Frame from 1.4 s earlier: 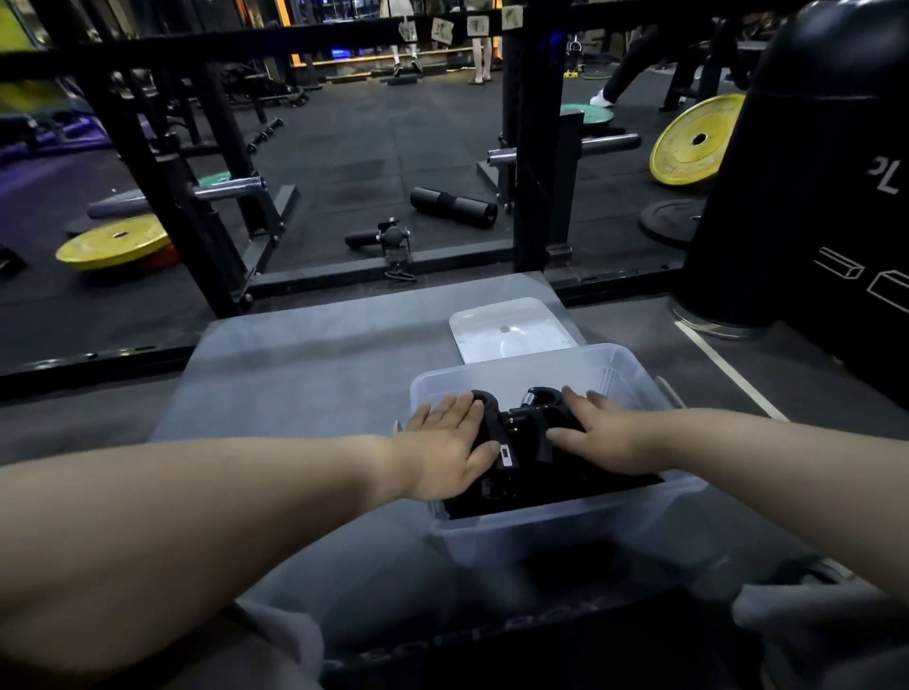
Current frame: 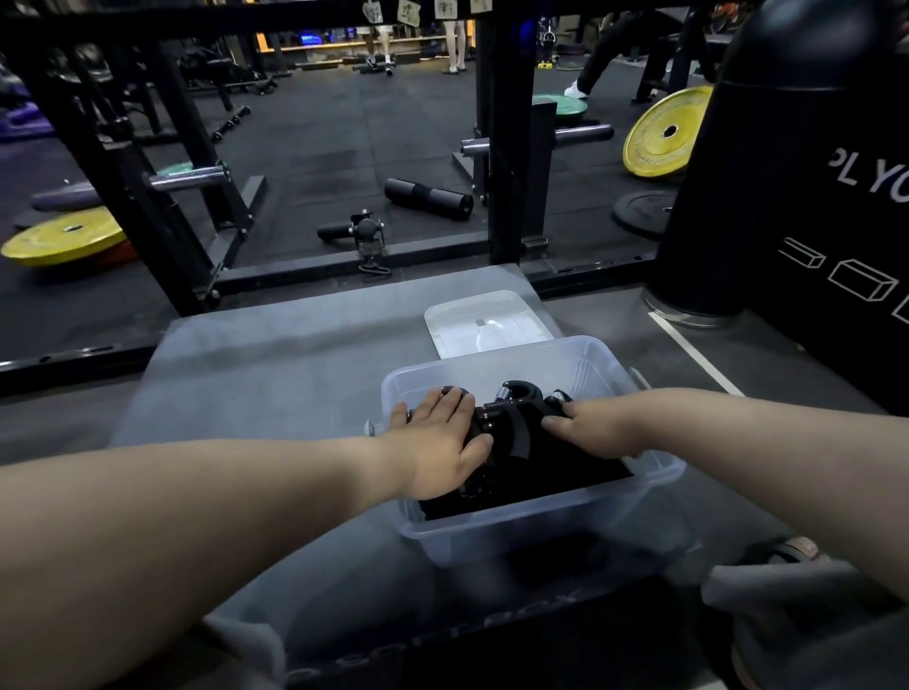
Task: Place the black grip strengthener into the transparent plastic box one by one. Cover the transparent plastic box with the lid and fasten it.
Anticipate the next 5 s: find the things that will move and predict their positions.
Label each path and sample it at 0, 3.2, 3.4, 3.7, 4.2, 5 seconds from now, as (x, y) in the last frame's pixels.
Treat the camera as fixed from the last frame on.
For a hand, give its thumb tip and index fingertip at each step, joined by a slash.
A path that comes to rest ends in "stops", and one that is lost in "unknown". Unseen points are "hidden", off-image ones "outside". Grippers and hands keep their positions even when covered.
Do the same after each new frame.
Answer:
white plastic box lid: (487, 327) (496, 340) (491, 335) (484, 341) (483, 329) (461, 285)
right hand: (542, 415)/(564, 403) (534, 352)/(534, 335) (533, 359)/(535, 338) (547, 353)/(536, 343) (520, 337)/(519, 319) (519, 290)/(479, 259)

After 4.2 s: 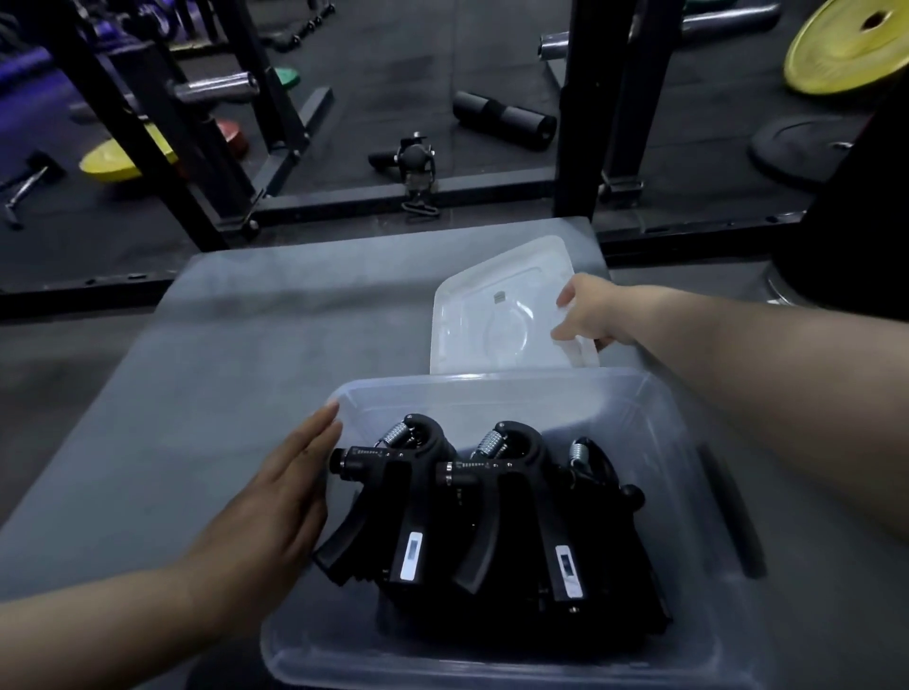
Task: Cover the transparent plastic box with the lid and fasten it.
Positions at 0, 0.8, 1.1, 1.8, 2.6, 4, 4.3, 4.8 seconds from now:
white plastic box lid: (508, 316) (450, 271) (470, 365) (486, 557) (480, 529) (510, 512) (507, 515) (500, 514)
left hand: (321, 493)/(348, 422) (324, 480)/(343, 411) (300, 521)/(312, 462) (286, 532)/(309, 516) (321, 561)/(287, 514) (341, 489)/(321, 422) (372, 488)/(341, 417) (476, 503)/(443, 418)
right hand: (554, 337)/(560, 309) (538, 289)/(477, 233) (592, 393)/(481, 351) outside/(482, 627) (299, 564)/(318, 464) (353, 515)/(353, 438) (396, 535)/(408, 437) (508, 519)/(518, 430)

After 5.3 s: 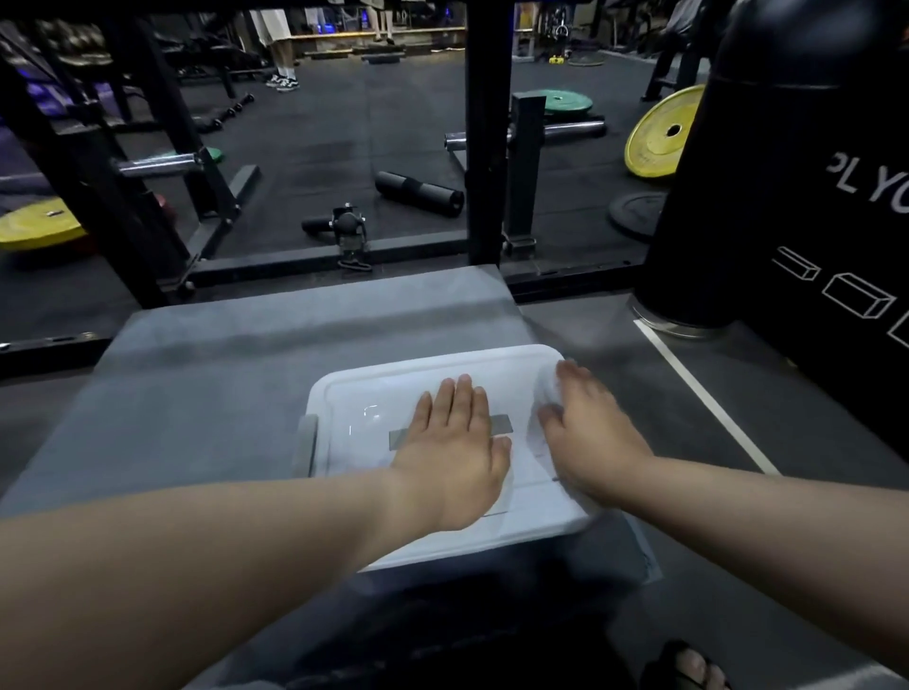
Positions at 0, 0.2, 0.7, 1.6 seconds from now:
right hand: (545, 402)/(561, 362) (535, 402)/(580, 417) (538, 409)/(590, 401) (552, 397)/(584, 391)

